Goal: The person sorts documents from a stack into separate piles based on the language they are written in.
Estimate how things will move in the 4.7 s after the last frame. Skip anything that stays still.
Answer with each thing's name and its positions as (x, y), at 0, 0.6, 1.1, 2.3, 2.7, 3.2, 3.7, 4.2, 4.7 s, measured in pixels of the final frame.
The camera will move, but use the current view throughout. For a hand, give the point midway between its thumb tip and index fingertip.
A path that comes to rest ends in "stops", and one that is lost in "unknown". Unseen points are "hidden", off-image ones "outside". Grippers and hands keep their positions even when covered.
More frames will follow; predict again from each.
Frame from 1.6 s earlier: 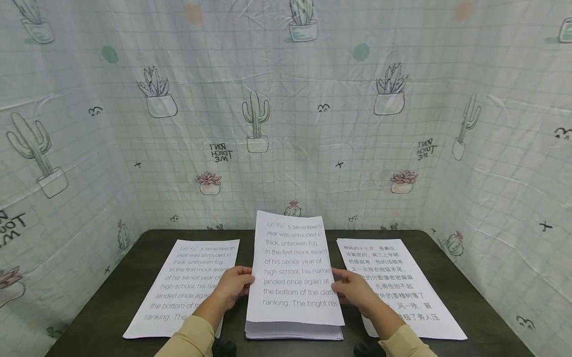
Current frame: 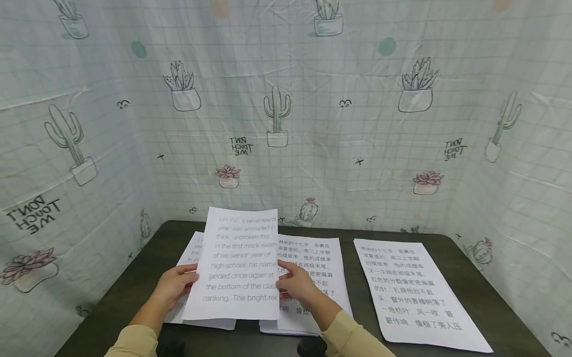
white sheet with English text: (238, 260) (218, 264) (211, 267) (210, 277) stops
left hand: (210, 269) (189, 272) (182, 274) (178, 277) (175, 273) (193, 268) (217, 266) (244, 265) (267, 270)
right hand: (286, 272) (267, 275) (259, 278) (253, 284) (253, 282) (259, 278) (278, 273) (297, 271) (321, 273)

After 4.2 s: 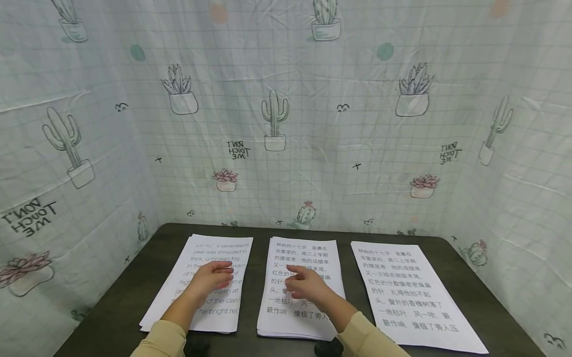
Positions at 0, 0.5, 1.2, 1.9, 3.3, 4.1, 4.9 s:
white sheet with large Chinese text: (302, 284) (302, 284) (302, 284) (302, 284) (303, 284) (300, 278) (303, 264)
left hand: (242, 268) (265, 272) (277, 275) (275, 280) (274, 282) (273, 281) (277, 272)
right hand: (295, 274) (319, 276) (348, 279) (355, 284) (351, 291) (350, 291) (351, 284)

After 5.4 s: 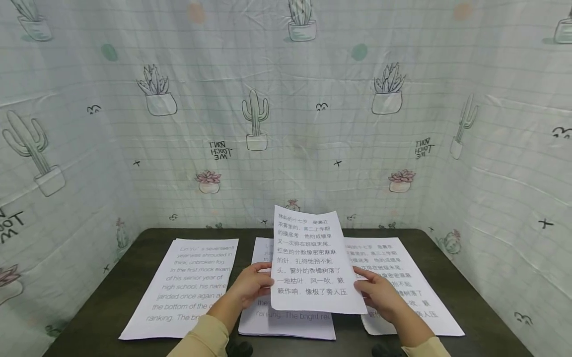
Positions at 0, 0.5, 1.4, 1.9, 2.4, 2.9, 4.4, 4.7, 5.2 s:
white sheet with large Chinese text: (314, 258) (340, 261) (377, 269) (389, 278) (388, 282) stops
left hand: (284, 272) (310, 274) (348, 284) (362, 293) (364, 295) (363, 291) (322, 274) (309, 273) (284, 273)
right hand: (362, 275) (391, 277) (434, 285) (448, 291) (448, 294) (451, 293) (400, 273) (389, 271) (366, 271)

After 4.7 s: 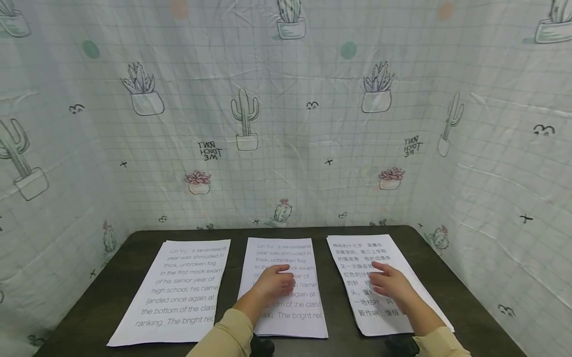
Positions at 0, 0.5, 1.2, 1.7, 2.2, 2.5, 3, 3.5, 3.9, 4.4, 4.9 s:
white sheet with English text: (281, 284) (281, 284) (281, 284) (281, 284) (281, 284) (281, 284) (282, 286) (283, 286) (283, 284) (284, 274) (284, 265)
left hand: (301, 272) (277, 273) (253, 271) (248, 275) (249, 282) (250, 287) (254, 293) (255, 292) (253, 290) (256, 284) (256, 279)
right hand: (380, 267) (358, 268) (340, 270) (333, 276) (332, 282) (331, 286) (332, 290) (332, 290) (333, 289) (333, 288) (334, 284)

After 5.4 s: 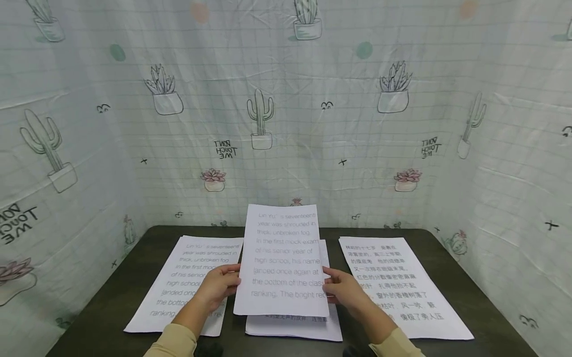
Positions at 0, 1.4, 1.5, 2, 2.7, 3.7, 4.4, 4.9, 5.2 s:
white sheet with English text: (282, 257) (212, 258) (210, 258) (199, 263) (191, 275) (193, 281) stops
left hand: (251, 273) (180, 277) (177, 278) (164, 280) (158, 286) (156, 288) (166, 278) (189, 273) (205, 271)
right hand: (331, 277) (263, 275) (260, 275) (248, 279) (240, 289) (239, 291) (246, 282) (258, 276) (267, 274)

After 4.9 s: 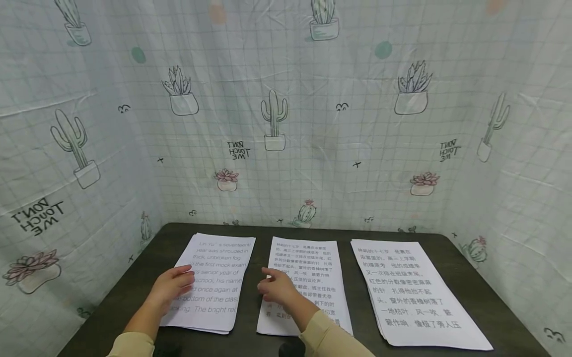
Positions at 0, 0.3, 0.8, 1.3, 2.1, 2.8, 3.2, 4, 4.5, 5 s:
white sheet with small Chinese text: (305, 284) (305, 284) (305, 284) (305, 284) (305, 284) (305, 284) (304, 285) (304, 282) (304, 278) (304, 272)
left hand: (203, 270) (218, 269) (242, 270) (260, 272) (272, 278) (273, 286) (276, 290) (274, 287) (275, 284) (276, 278)
right hand: (270, 276) (279, 275) (300, 273) (321, 273) (355, 277) (358, 290) (354, 294) (352, 293) (353, 292) (355, 285)

